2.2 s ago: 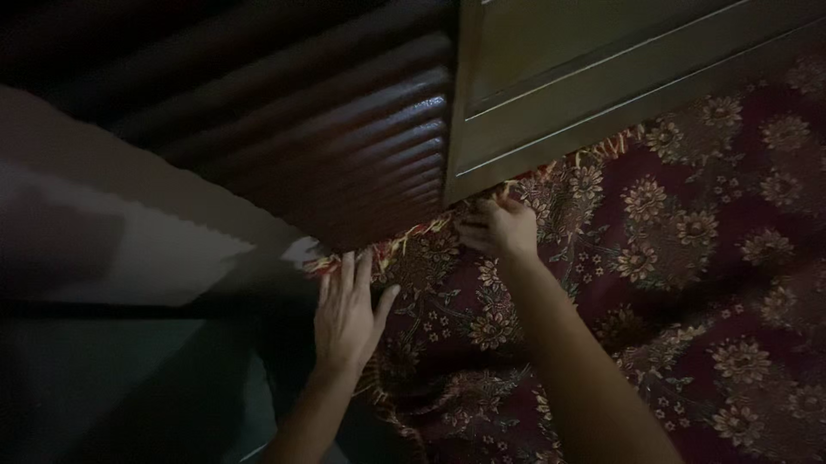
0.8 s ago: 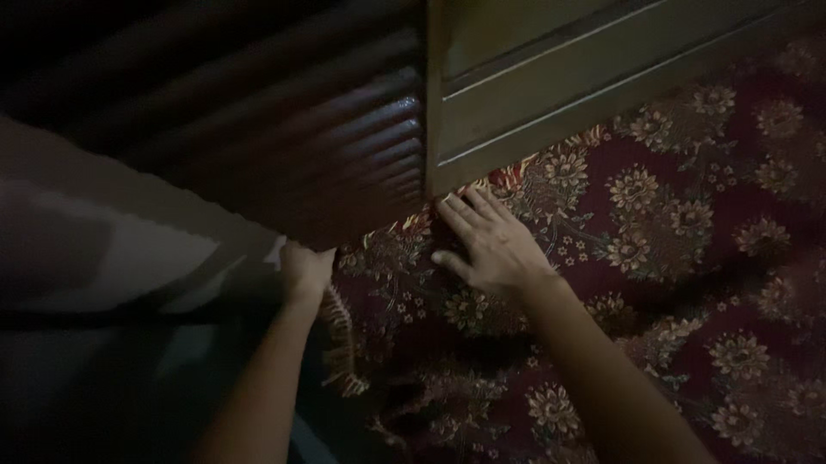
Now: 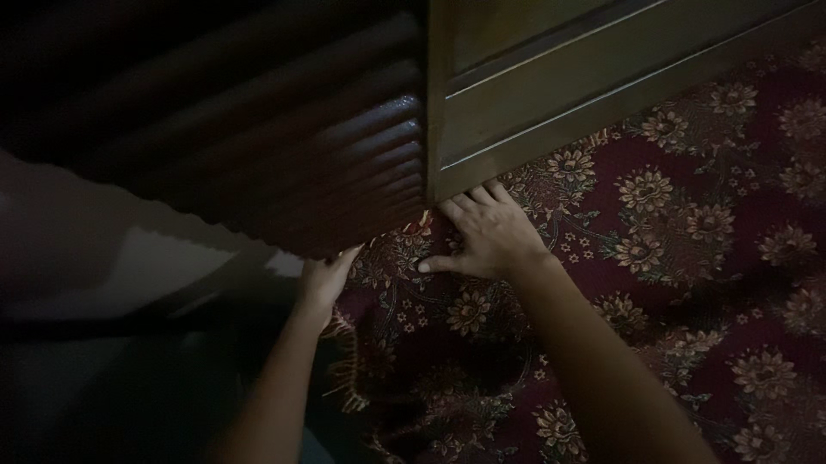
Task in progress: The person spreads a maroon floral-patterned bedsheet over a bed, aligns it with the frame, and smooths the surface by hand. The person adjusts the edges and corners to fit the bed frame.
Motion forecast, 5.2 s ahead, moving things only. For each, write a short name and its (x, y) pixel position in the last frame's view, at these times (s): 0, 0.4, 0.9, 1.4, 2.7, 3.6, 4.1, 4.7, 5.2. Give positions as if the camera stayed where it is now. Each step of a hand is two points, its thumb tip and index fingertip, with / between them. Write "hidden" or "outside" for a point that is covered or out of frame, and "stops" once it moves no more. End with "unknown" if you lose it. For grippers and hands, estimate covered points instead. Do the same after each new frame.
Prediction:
maroon floral bedsheet: (607, 277) (607, 274) (618, 276) (661, 295) (746, 329) (811, 350) outside outside outside
left hand: (360, 242)/(331, 246) (349, 224)/(329, 238) (336, 207)/(330, 218) (362, 273)/(317, 267) (415, 394)/(389, 389) outside outside outside outside
right hand: (420, 270)/(437, 186) (396, 257)/(425, 185) (392, 262)/(426, 185) (455, 321)/(466, 256) outside/(525, 449) outside outside outside outside

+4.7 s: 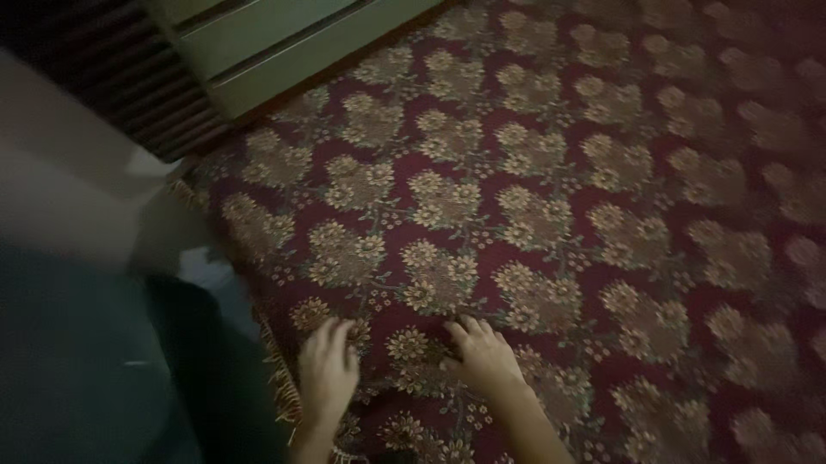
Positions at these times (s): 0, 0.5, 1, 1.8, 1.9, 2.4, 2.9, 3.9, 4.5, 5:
maroon floral bedsheet: (529, 226) (530, 239) (528, 240) (534, 273) (535, 276) (539, 286) (544, 295) (556, 355) (572, 370) (589, 354)
left hand: (353, 348)/(347, 322) (454, 358)/(437, 346) (453, 376)/(432, 364) (411, 398)/(440, 373) (416, 386)/(443, 369) (427, 397)/(429, 390) (439, 409)/(440, 397) (452, 435)/(454, 427) outside outside
right hand: (447, 365)/(451, 322) (468, 382)/(481, 345) (468, 388)/(484, 376) (462, 427)/(470, 405) (452, 436)/(470, 405) (474, 458)/(474, 442) (491, 462)/(498, 445) outside outside outside

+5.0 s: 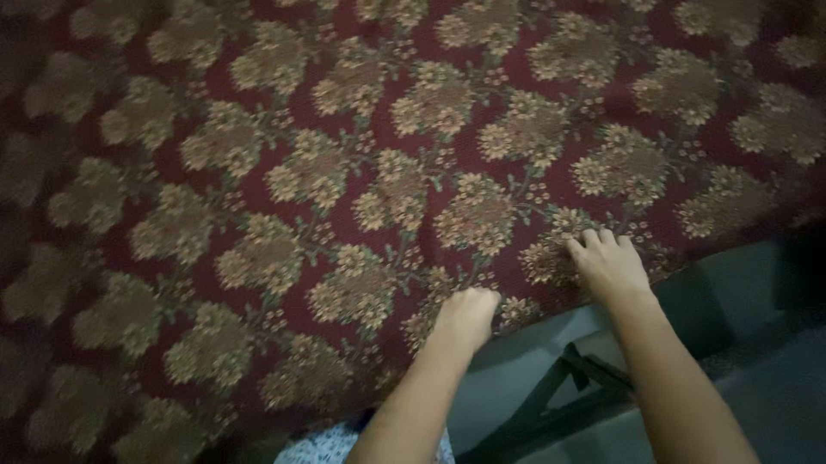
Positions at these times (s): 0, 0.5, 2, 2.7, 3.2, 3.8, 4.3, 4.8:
maroon floral bedsheet: (361, 180) (410, 153) (637, 99) (680, 104) (628, 78) (555, 9) (527, 43) (385, 47)
left hand: (481, 315)/(490, 308) (468, 338)/(464, 331) (602, 326)/(651, 311) (593, 332)/(674, 318) (597, 349)/(658, 332) (413, 169)/(387, 126) (561, 338)/(598, 292) (432, 218)/(423, 167)
right hand: (583, 275)/(571, 239) (582, 301)/(578, 300) (821, 366)/outside outside outside (501, 148)/(542, 103) (707, 283)/(790, 297) (556, 149)/(603, 111)

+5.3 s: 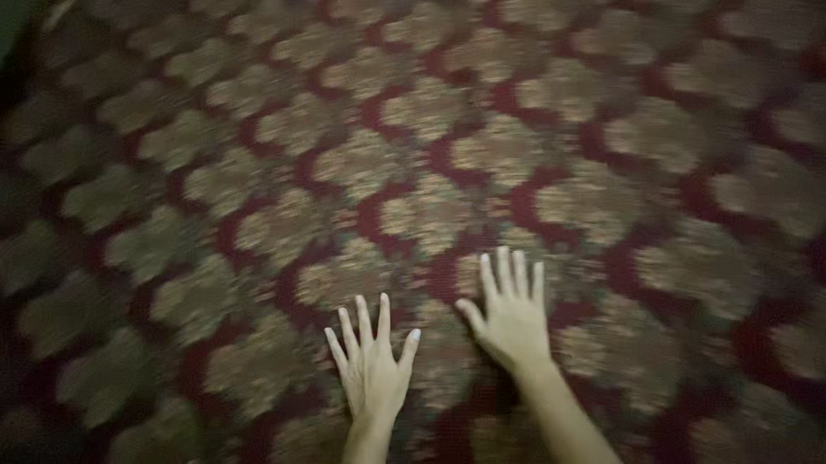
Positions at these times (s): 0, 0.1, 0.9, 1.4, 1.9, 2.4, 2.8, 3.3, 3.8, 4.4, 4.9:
maroon floral bedsheet: (413, 232) (404, 234) (423, 220) (426, 215) (615, 252) (738, 331) (733, 362) (786, 394) outside outside outside
left hand: (416, 332)/(380, 294) (395, 333)/(362, 300) (253, 403)/(192, 416) (360, 315)/(325, 284) (532, 292)/(512, 243) outside/(746, 430) outside/(734, 457) outside/(721, 463) outside outside outside
right hand: (459, 299)/(486, 252) (420, 316)/(440, 261) (344, 416)/(332, 361) (432, 303)/(453, 255) (549, 308)/(590, 269) (771, 443)/outside outside outside outside outside outside

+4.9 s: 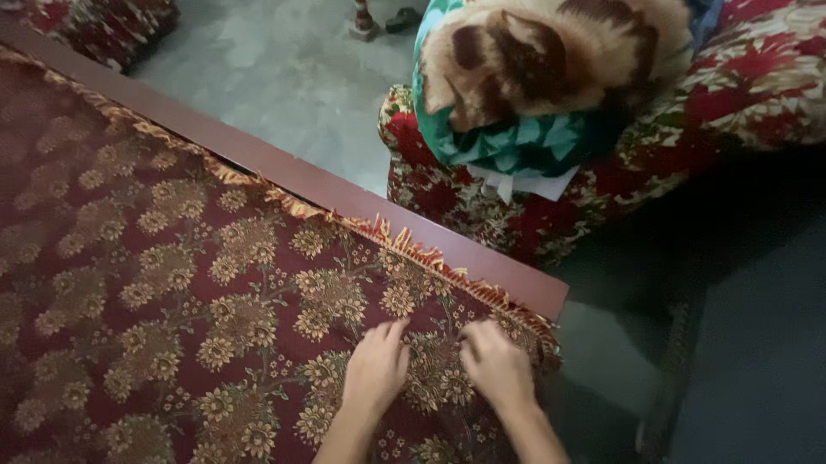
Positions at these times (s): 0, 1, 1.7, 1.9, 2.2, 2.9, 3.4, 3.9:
maroon floral bedsheet: (226, 303) (277, 306) (286, 298) (289, 299) (282, 308) (260, 313) (218, 318) (189, 302)
left hand: (406, 345)/(404, 316) (462, 314)/(467, 302) (491, 338)/(507, 313) (494, 339)/(509, 305) (497, 341)/(508, 322) (497, 335)/(502, 314) (401, 369)/(413, 315) (366, 331)/(360, 283)
right hand: (467, 345)/(465, 334) (553, 333)/(551, 339) (526, 332)/(538, 342) (511, 350)/(524, 327) (504, 351)/(520, 320) (499, 341)/(515, 313) (491, 329)/(494, 324) (421, 299)/(390, 274)

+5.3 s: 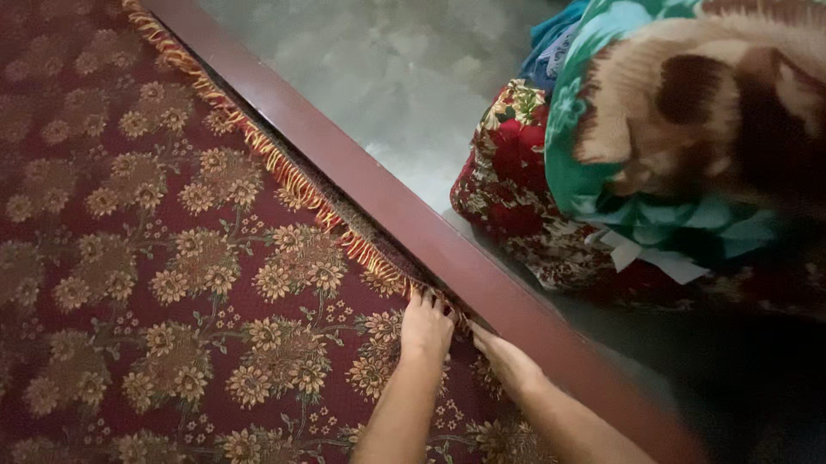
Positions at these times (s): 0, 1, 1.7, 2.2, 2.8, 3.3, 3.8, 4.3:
maroon floral bedsheet: (206, 277) (60, 303) (65, 208) (88, 216) (71, 235) (59, 215) (84, 207) (97, 229)
left hand: (445, 354)/(452, 302) (286, 351)/(298, 315) (354, 237)/(339, 204) (367, 223)/(357, 212) (378, 229)/(363, 212) (303, 201)/(288, 171) (307, 174)/(289, 143) (318, 186)/(302, 156)
right hand: (512, 383)/(488, 348) (404, 372)/(417, 345) (405, 257)/(406, 236) (422, 281)/(420, 260) (420, 278)/(415, 258) (351, 228)/(341, 207) (360, 215)/(336, 188) (362, 227)/(344, 205)

